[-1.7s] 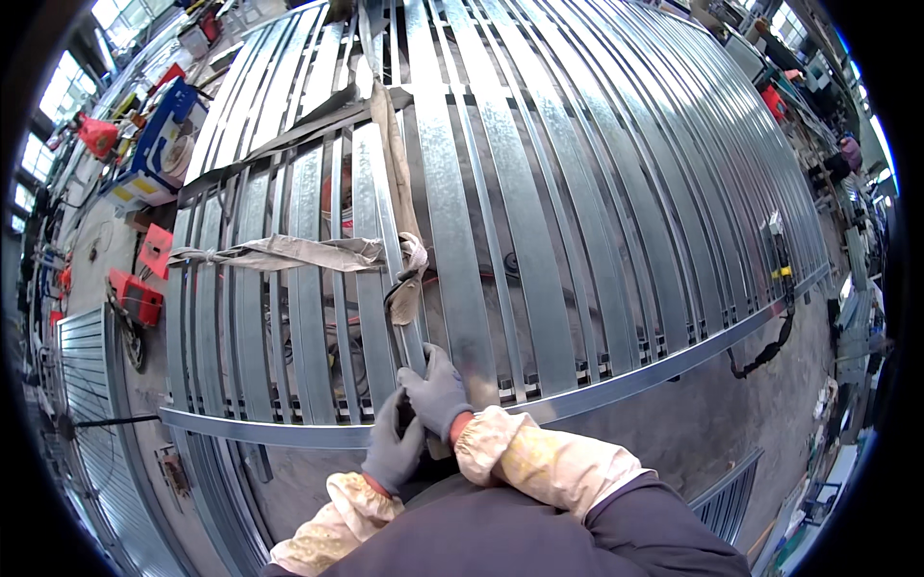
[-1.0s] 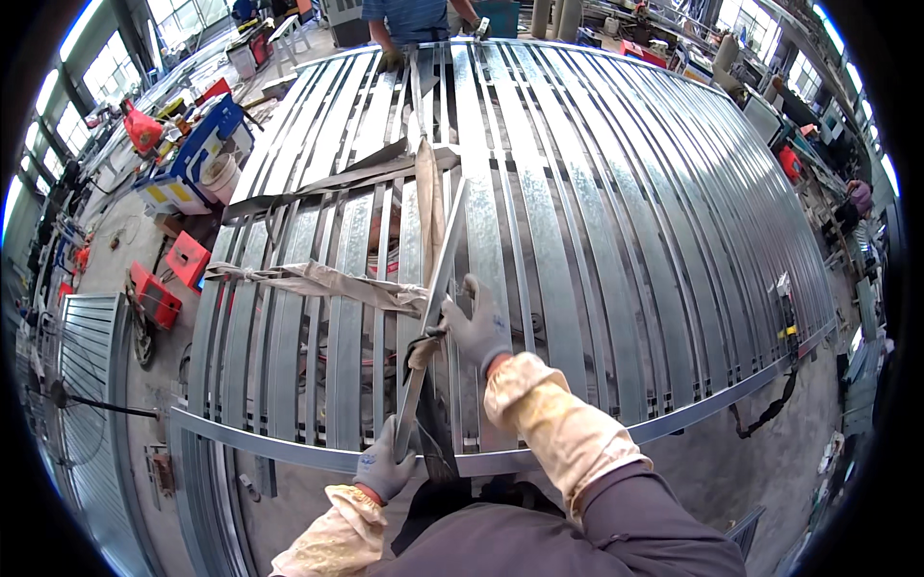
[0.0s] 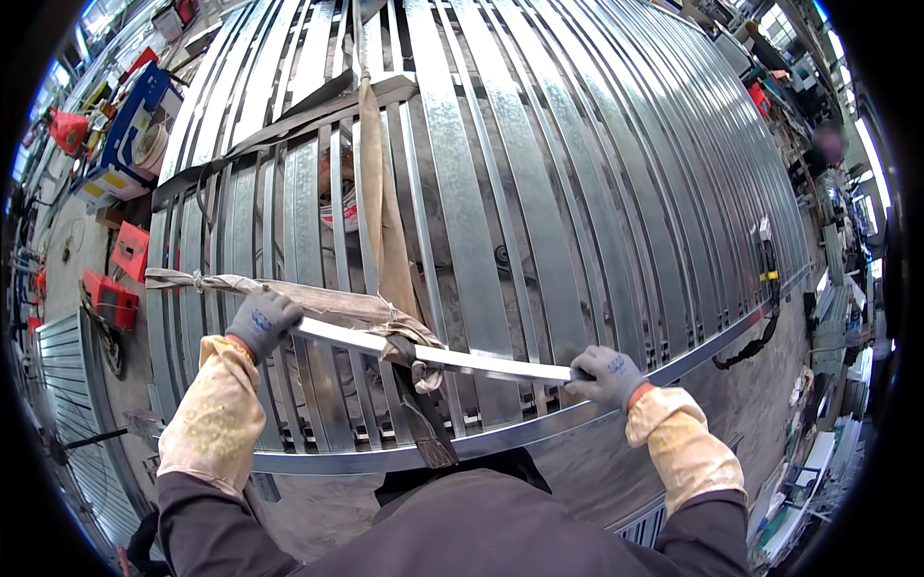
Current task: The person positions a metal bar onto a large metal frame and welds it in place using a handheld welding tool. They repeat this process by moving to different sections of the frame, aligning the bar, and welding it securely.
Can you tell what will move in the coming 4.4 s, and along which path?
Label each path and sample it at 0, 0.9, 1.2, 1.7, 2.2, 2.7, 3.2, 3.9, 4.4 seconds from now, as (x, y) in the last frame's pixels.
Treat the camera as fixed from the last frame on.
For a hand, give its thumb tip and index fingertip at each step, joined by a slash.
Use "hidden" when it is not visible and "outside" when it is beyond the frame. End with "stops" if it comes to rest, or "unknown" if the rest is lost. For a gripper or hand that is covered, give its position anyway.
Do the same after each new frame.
short square metal bar: (433, 358) (414, 364) (427, 375) (415, 379) (391, 387) (377, 342) (399, 329) (417, 335) (406, 307)
knotted beige webbing strap: (409, 338) (403, 333) (425, 333) (423, 340) (430, 354) (425, 363) (423, 362) (427, 359) (419, 350)
left hand: (290, 327)/(295, 316) (434, 469)/(418, 446) (367, 513)/(360, 491) (288, 474)/(296, 468) (204, 366)/(212, 359) (255, 176)/(273, 185) (362, 114)/(371, 112) (403, 470)/(390, 427) (413, 446)/(393, 420)
right hand: (572, 387)/(579, 374) (430, 501)/(438, 499) (362, 485)/(363, 489) (322, 495)/(336, 490) (547, 375)/(544, 350) (492, 459)/(510, 452) (413, 479)/(429, 480) (381, 474)/(380, 468) (434, 472)/(428, 456)

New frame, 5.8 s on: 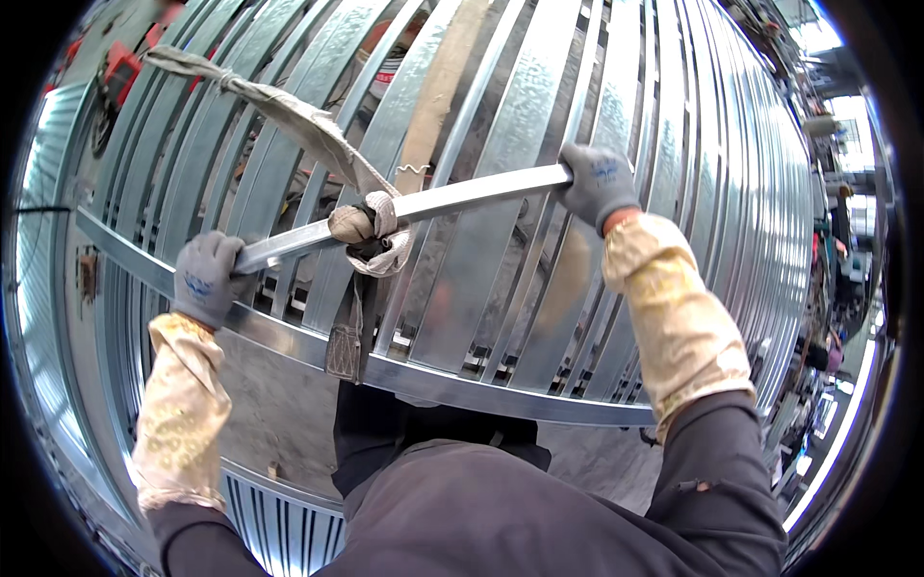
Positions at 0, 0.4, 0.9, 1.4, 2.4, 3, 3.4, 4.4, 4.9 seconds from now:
short square metal bar: (404, 209) (417, 234) (401, 253) (398, 257) (384, 252) (356, 224) (376, 230) (342, 239) (343, 212)
knotted beige webbing strap: (371, 224) (385, 220) (373, 225) (389, 230) (383, 232) (372, 209) (396, 210) (373, 212) (381, 204)
left hand: (244, 266)/(237, 247) (278, 134)/(291, 120) (305, 111)/(313, 106) (405, 85)/(407, 83) (462, 91)/(467, 93) (279, 239)/(297, 214) (303, 404)/(299, 385) (245, 358)/(236, 353) (188, 228)/(186, 222)
right hand: (560, 176)/(569, 166) (544, 342)/(563, 333) (490, 384)/(510, 381) (389, 422)/(416, 425) (297, 431)/(304, 439) (247, 387)/(258, 388) (270, 398)/(269, 383) (456, 97)/(480, 100) (530, 174)/(543, 192)

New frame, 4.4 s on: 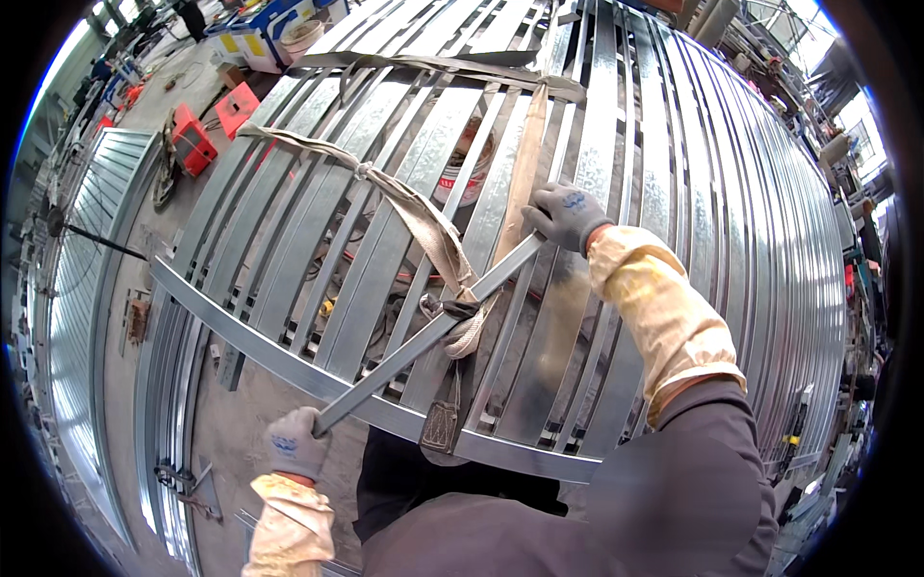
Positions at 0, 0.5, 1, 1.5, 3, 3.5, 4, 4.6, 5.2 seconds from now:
short square metal bar: (433, 332) (439, 309) (455, 296) (471, 297) (454, 287) (461, 283) (463, 279) (469, 291) (462, 294)
knotted beige webbing strap: (461, 310) (471, 304) (481, 306) (486, 309) (481, 310) (487, 306) (487, 307) (485, 312) (478, 314)
left hand: (324, 429)/(317, 423) (286, 305)/(287, 300) (315, 226)/(322, 215) (363, 179)/(375, 164) (336, 165)/(332, 170) (380, 145)/(377, 151) (408, 130)/(408, 137) (412, 118)/(413, 125) (388, 133)/(397, 127)
right hand: (527, 212)/(544, 214) (588, 276)/(599, 290) (605, 338)/(608, 359) (588, 387)/(585, 405) (588, 359)/(581, 374) (583, 396)/(576, 412) (570, 418)/(559, 431) (554, 431)/(544, 443) (560, 417)/(557, 426)

